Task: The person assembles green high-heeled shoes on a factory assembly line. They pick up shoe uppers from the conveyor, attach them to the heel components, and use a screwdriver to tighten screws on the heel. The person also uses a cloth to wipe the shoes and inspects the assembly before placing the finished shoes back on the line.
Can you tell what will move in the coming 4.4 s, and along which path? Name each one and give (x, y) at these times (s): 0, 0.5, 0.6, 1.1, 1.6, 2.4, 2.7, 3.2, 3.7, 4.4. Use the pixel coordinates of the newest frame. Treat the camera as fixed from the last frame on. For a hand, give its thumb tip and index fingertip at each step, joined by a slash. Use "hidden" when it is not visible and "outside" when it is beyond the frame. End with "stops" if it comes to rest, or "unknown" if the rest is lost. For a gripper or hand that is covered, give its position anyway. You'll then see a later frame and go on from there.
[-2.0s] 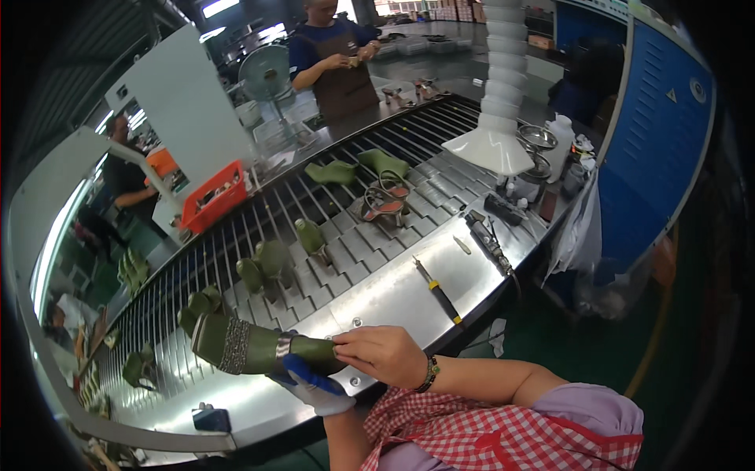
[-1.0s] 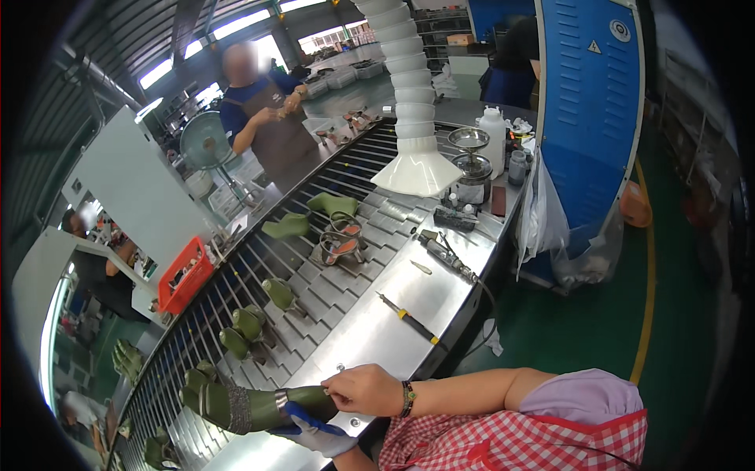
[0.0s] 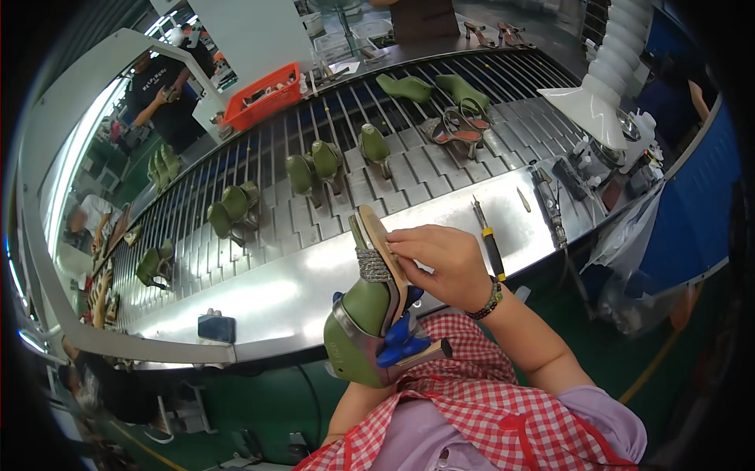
green plastic shoe last: (363, 309) (332, 279) (324, 255) (344, 246) (336, 260) (375, 334) (413, 229) (400, 112) (383, 94) (383, 94)
high-heeled sandal with glitter strap: (387, 294) (327, 268) (305, 243) (332, 231) (319, 248) (247, 223) (252, 268) (287, 287) (397, 159) (411, 127)
left hand: (346, 298)/(418, 292) (310, 288)/(356, 250) (324, 286)/(332, 247) (314, 252)/(335, 232) (318, 262)/(325, 237) (220, 247)/(239, 261) (224, 283)/(238, 308) (271, 307)/(282, 300) (373, 230)/(391, 226) (358, 266)/(353, 257)
right hand: (404, 257)/(399, 247) (401, 289)/(387, 251) (382, 334)/(371, 257) (386, 318)/(377, 266) (398, 328)/(386, 286) (409, 371)/(391, 364) (426, 268)/(415, 259) (408, 158)/(406, 142) (412, 188)/(405, 185) (378, 145)/(393, 128)

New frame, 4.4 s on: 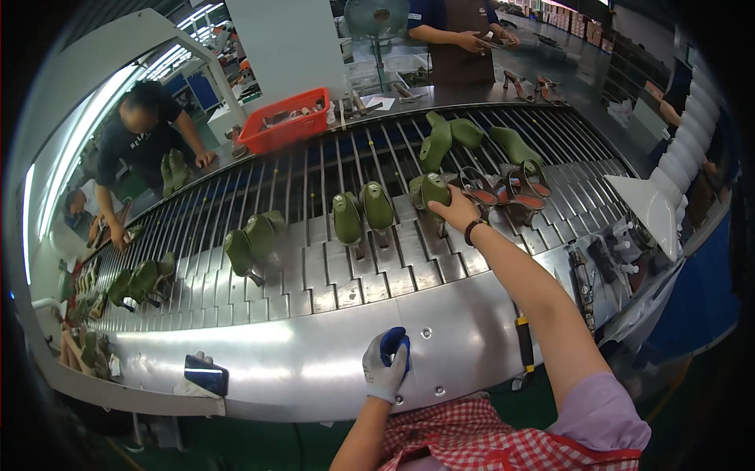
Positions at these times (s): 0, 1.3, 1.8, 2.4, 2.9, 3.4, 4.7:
green plastic shoe last: (432, 193) (309, 385) (307, 409) (299, 400) (366, 416) (393, 433) (379, 343)
high-heeled sandal with glitter strap: (436, 218) (287, 389) (284, 419) (276, 409) (386, 423) (421, 433) (367, 349)
left hand: (403, 343)/(398, 332) (293, 411)/(313, 361) (299, 451)/(302, 385) (281, 436)/(300, 377) (355, 402)/(425, 402) (409, 450)/(472, 458) (288, 369)/(306, 407)
right hand: (432, 204)/(447, 186) (427, 443)/(431, 433) (435, 453)/(443, 443) (419, 463)/(431, 454) (476, 387)/(470, 387) (437, 370)/(414, 367) (405, 435)/(414, 386)

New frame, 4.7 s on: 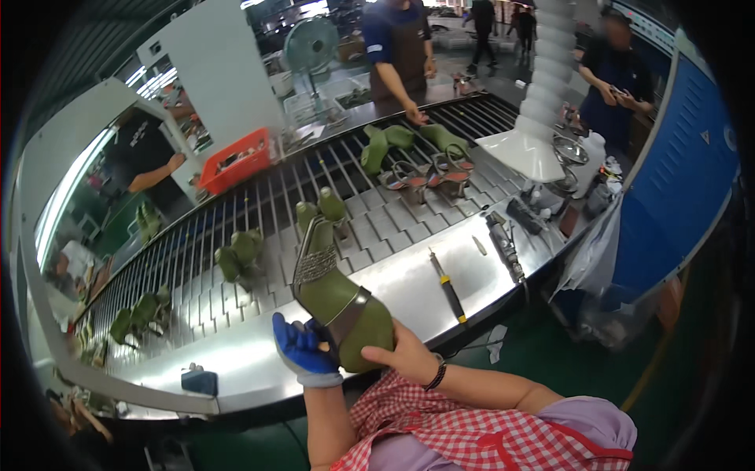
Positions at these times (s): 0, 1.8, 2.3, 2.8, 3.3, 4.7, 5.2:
green plastic shoe last: (340, 300) (361, 344) (394, 235) (350, 152) stops
high-heeled sandal with glitter strap: (327, 294) (316, 271) (260, 337) (336, 259) (397, 194) (392, 187) (392, 187)
high-heeled sandal on green last: (332, 207) (332, 207) (332, 207) (332, 207) (332, 207) (306, 212) (268, 239)
high-heeled sandal on green last: (307, 217) (307, 217) (307, 217) (307, 217) (307, 217) (307, 217) (242, 252)
high-heeled sandal on green last: (245, 248) (245, 248) (245, 248) (245, 248) (245, 248) (206, 270) (207, 277)
high-heeled sandal on green last: (228, 264) (228, 264) (228, 264) (228, 264) (228, 264) (185, 281) (185, 287)
left hand: (274, 317)/(291, 346) (288, 300)/(294, 314) (241, 356)/(249, 369) (321, 283)/(339, 274) (283, 283)/(273, 275) (205, 273)/(183, 270) (250, 264)/(228, 245)
right hand: (364, 350)/(367, 318) (384, 379)/(374, 375) (398, 253)/(396, 250) (341, 281)/(336, 274) (398, 204)/(404, 194) (316, 229)/(334, 212) (281, 256)/(296, 238)

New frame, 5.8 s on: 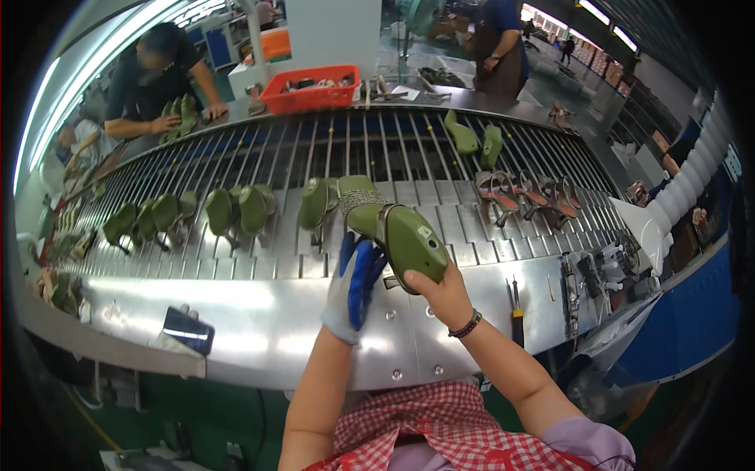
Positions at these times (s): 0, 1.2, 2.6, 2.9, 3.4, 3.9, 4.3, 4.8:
high-heeled sandal on green last: (393, 232) (221, 382) (265, 383) (258, 377) (374, 429) (351, 416) (397, 330) (396, 331)
left hand: (355, 250)/(357, 230) (268, 377)/(261, 334) (287, 394)/(295, 348) (287, 391)/(264, 340) (321, 379)/(395, 349) (280, 404)/(367, 366) (314, 378)/(259, 325) (293, 318)/(309, 358)
right hand: (407, 277)/(415, 238) (370, 403)/(372, 398) (397, 413)/(403, 401) (402, 421)/(394, 413) (430, 348)/(417, 347) (433, 380)/(415, 352) (403, 388)/(401, 340) (403, 401)/(413, 347)

